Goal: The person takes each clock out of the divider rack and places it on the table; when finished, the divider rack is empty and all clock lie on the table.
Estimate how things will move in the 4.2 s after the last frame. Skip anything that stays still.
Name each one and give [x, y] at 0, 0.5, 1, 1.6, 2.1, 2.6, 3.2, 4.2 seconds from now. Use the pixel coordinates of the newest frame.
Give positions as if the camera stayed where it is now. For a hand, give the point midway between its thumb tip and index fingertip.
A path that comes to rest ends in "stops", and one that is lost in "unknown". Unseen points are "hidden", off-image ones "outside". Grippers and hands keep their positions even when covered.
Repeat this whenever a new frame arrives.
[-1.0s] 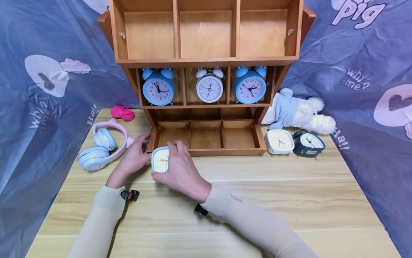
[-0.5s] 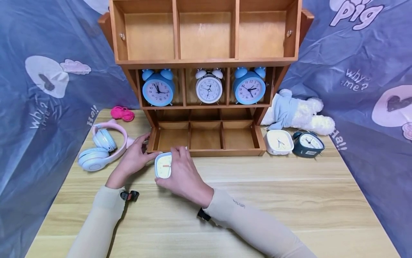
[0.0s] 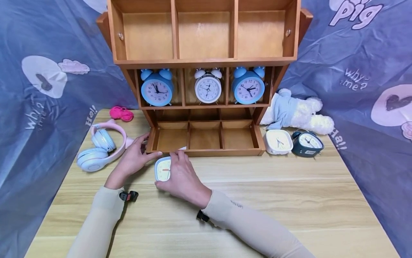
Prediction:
right hand: [166, 169] [166, 171] [164, 171] [164, 168] [169, 165] [177, 154] [212, 125] [254, 89]

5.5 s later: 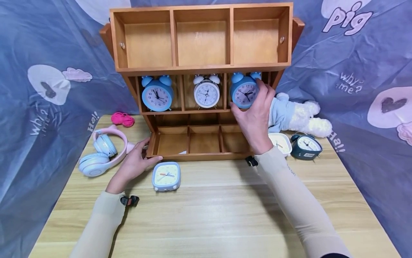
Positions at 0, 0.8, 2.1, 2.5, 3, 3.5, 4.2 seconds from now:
blue twin-bell alarm clock: [246, 92] [247, 91] [247, 97] [241, 107] [233, 118] [224, 129] [215, 144]
right hand: [249, 89] [250, 87] [251, 93] [245, 104] [236, 116] [226, 128] [216, 144]

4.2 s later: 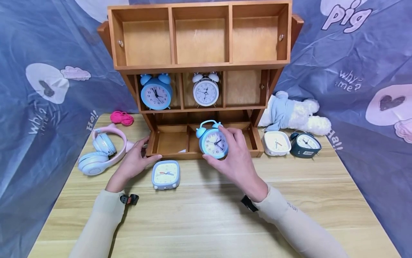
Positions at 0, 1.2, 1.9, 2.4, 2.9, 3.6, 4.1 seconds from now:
blue twin-bell alarm clock: [214, 143] [202, 164] [198, 175] stops
right hand: [215, 142] [203, 164] [199, 175] stops

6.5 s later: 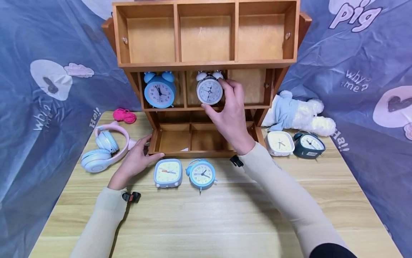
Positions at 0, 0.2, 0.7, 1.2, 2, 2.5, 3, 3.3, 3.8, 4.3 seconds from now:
white twin-bell alarm clock: [209, 90] [209, 91] [209, 91] [209, 91] [209, 91] [209, 91] [208, 92] [207, 93] [208, 96] [209, 100]

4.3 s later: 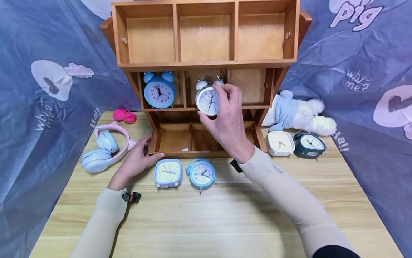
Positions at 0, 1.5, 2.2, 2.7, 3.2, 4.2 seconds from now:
white twin-bell alarm clock: [209, 100] [222, 132] [228, 148] [231, 156] [230, 168] [229, 174]
right hand: [210, 97] [224, 131] [231, 148] [233, 156] [233, 168] [232, 173]

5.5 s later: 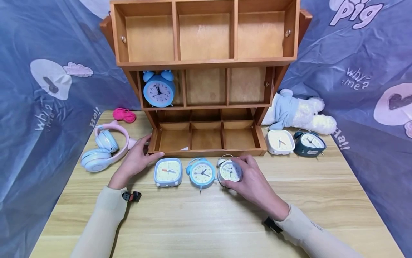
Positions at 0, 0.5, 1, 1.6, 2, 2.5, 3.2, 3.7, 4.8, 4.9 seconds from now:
right hand: [232, 172] [233, 170] [229, 161] [202, 144] [184, 122] [171, 106] [156, 89] stops

